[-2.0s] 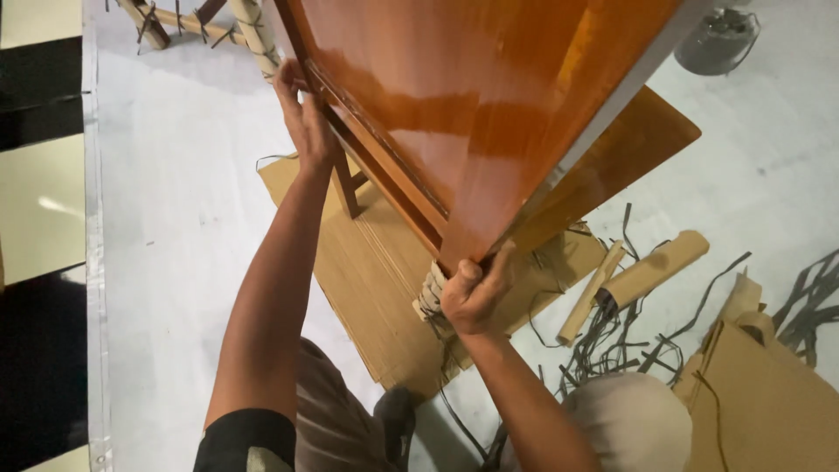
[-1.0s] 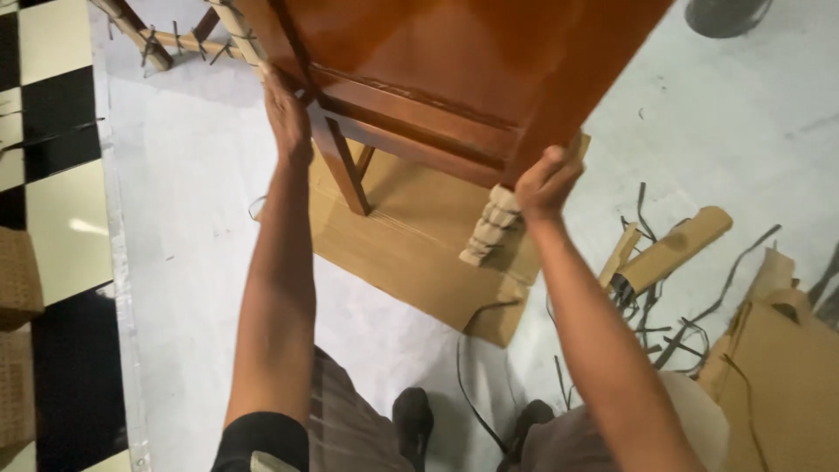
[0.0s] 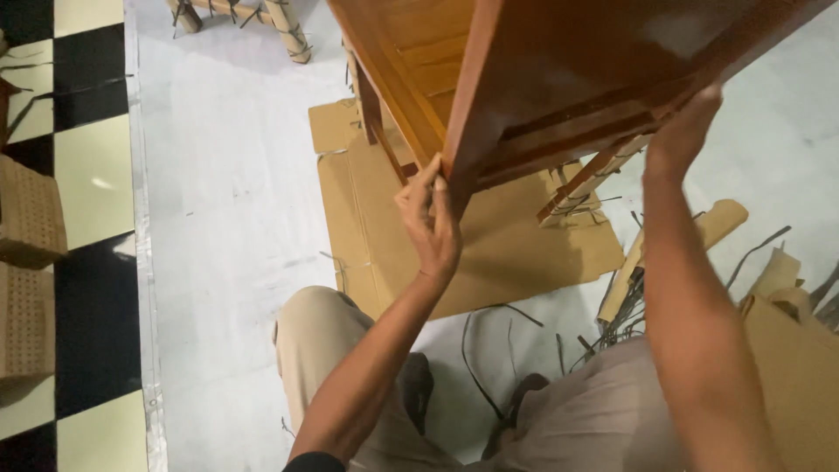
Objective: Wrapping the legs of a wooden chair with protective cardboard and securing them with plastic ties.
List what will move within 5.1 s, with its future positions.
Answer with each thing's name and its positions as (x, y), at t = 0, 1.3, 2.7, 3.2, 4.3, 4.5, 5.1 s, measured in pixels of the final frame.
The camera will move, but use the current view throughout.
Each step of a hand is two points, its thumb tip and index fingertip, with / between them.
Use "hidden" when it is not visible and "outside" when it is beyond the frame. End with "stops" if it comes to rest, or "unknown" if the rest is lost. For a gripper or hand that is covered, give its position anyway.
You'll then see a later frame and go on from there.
glossy wooden chair: (505, 79) (451, 105) stops
rolled cardboard sleeve: (708, 228) (708, 228) (706, 245) (639, 256) (450, 235) (449, 229) (451, 216)
large flat cardboard sheet: (452, 216) (421, 218) stops
left hand: (443, 180)/(438, 154) (519, 255)/(531, 225) (525, 321)/(536, 322) (554, 302)/(542, 289) (456, 255)/(436, 226) (450, 245)/(431, 213) (457, 249)/(445, 225)
right hand: (710, 93)/(706, 74) (638, 184)/(622, 183) (658, 294)/(655, 299) (577, 333)/(579, 340) (465, 279)/(472, 275) (466, 248)/(485, 234) (444, 225)/(467, 203)

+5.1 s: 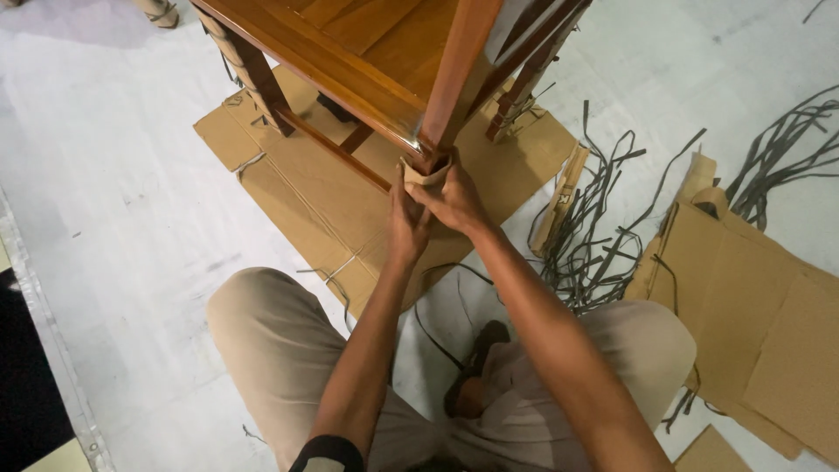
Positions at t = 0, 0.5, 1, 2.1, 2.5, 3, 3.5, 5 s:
rolled cardboard sleeve: (425, 177) (421, 185) (426, 179) (422, 201) (422, 191) (422, 191) (422, 191) (442, 185)
dark plastic tie: hidden hidden hidden hidden hidden hidden (515, 278) (465, 187)
left hand: (433, 209)/(416, 186) (431, 192)/(423, 175) (434, 189)/(426, 183) (444, 222)/(399, 208) (468, 270)/(457, 259) (495, 309)/(495, 290) (499, 295)/(500, 288) (460, 194)/(412, 153)
right hand: (416, 187)/(433, 159) (409, 196)/(424, 160) (404, 191)/(429, 157) (530, 267)/(535, 267) (556, 290)/(571, 282) (586, 284)/(591, 290) (528, 263)/(526, 254) (444, 204)/(460, 170)

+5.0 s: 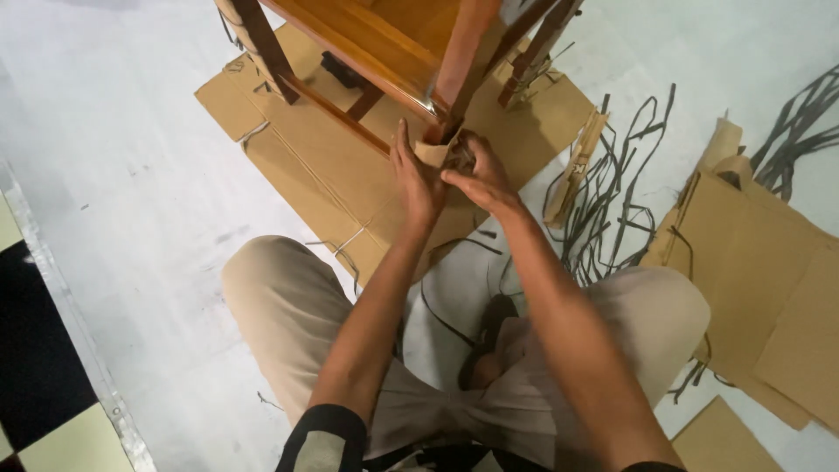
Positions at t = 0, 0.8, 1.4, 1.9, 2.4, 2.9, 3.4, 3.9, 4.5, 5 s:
rolled cardboard sleeve: (435, 156) (439, 145) (438, 146) (436, 145) (434, 142) (428, 137) stops
dark plastic tie: (459, 157) (460, 146) (418, 137) (422, 147) (423, 155) (431, 152) (427, 149) stops
left hand: (453, 165)/(403, 121) (451, 152)/(417, 117) (447, 156)/(421, 113) (412, 139)/(415, 141) (410, 161)/(418, 162) (415, 159)/(421, 161) (411, 155)/(418, 153) (427, 161)/(429, 162) (424, 158)/(422, 160) (431, 160)/(432, 160)
right hand: (436, 175)/(453, 140) (417, 158)/(445, 123) (420, 158)/(434, 122) (418, 155)/(434, 122) (415, 148)/(434, 121) (441, 159)/(445, 152) (431, 140)/(436, 150) (434, 159)/(430, 161) (438, 185)/(435, 186) (429, 144)/(430, 146)

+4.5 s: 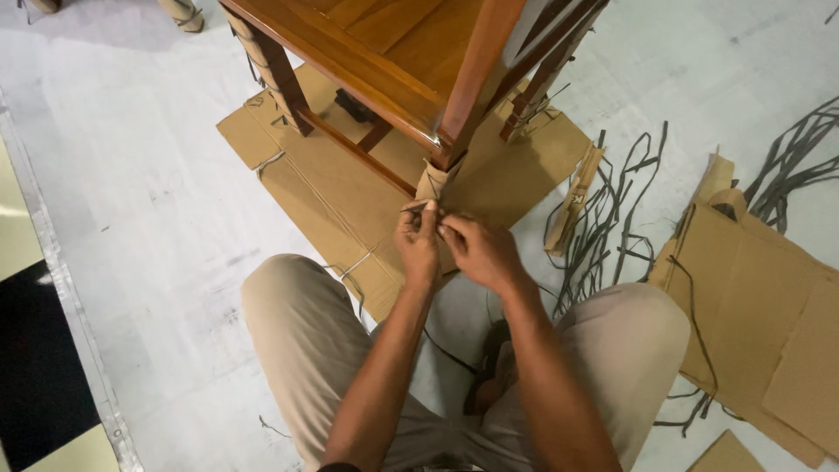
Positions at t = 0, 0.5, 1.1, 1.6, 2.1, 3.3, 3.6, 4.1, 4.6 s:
left hand: (433, 203)/(431, 204) (440, 206)/(441, 205) (433, 190)/(437, 188) (430, 206)/(437, 199) (432, 195)/(439, 197) (427, 191)/(436, 193) (429, 190)/(432, 196) (432, 214)/(435, 194) (435, 206)/(435, 217)
right hand: (446, 230)/(442, 231) (438, 190)/(438, 190) (441, 192)/(440, 196) (458, 197)/(450, 180) (459, 193)/(448, 180) (446, 197)/(443, 195) (444, 201)/(445, 200) (444, 202)/(439, 197) (447, 208)/(441, 199)

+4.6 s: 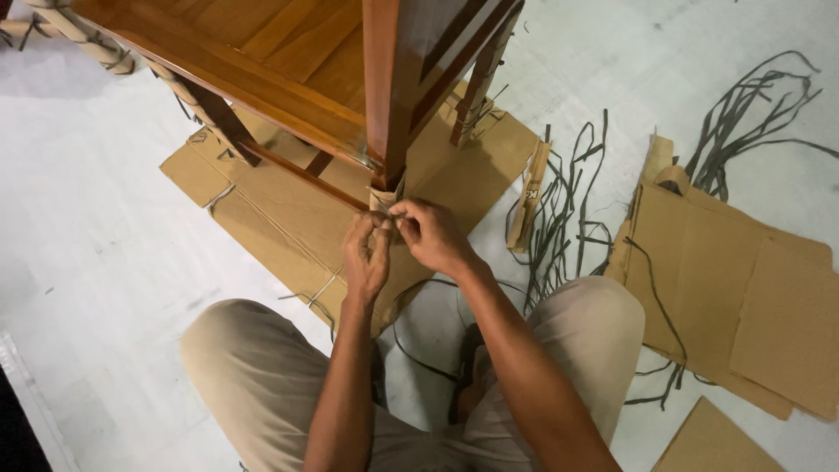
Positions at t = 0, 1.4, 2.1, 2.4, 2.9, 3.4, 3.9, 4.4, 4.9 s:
dark plastic tie: (389, 212) (392, 197) (393, 193) (391, 197) (394, 203) stops
left hand: (387, 222)/(389, 233) (342, 200)/(353, 202) (336, 192)/(348, 195) (342, 198)/(359, 204) (385, 210)/(395, 219) (379, 211)/(391, 199) (387, 212)/(385, 215) (392, 211)/(385, 212) (396, 210)/(391, 208)
right hand: (399, 223)/(392, 214) (409, 201)/(407, 200) (411, 201)/(410, 196) (406, 202)/(404, 202) (396, 214)/(387, 210) (397, 209)/(401, 210) (402, 211)/(407, 214) (408, 208)/(411, 207) (405, 213)/(403, 210)

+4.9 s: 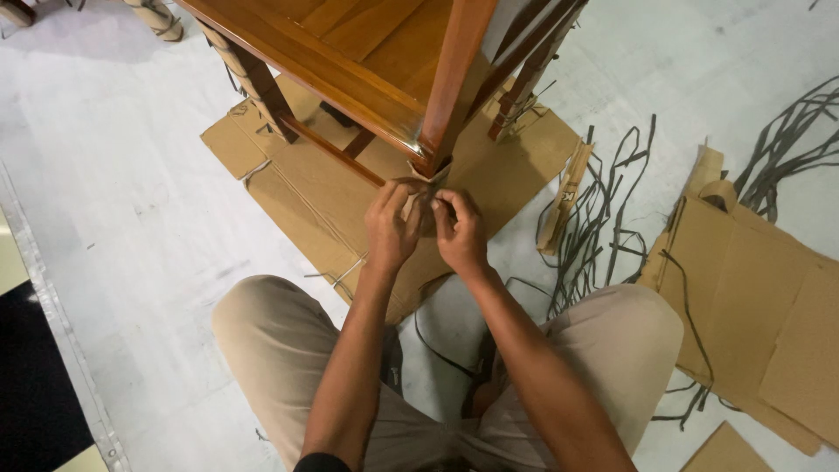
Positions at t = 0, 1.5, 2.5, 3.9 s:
dark plastic tie: (426, 190) (418, 192) (416, 187) (396, 173)
left hand: (428, 196)/(424, 193) (399, 177)/(404, 185) (424, 197)/(411, 196) (481, 288)/(476, 285)
right hand: (436, 200)/(434, 197) (436, 212)/(436, 211) (426, 227)/(426, 228) (524, 283)/(536, 276)

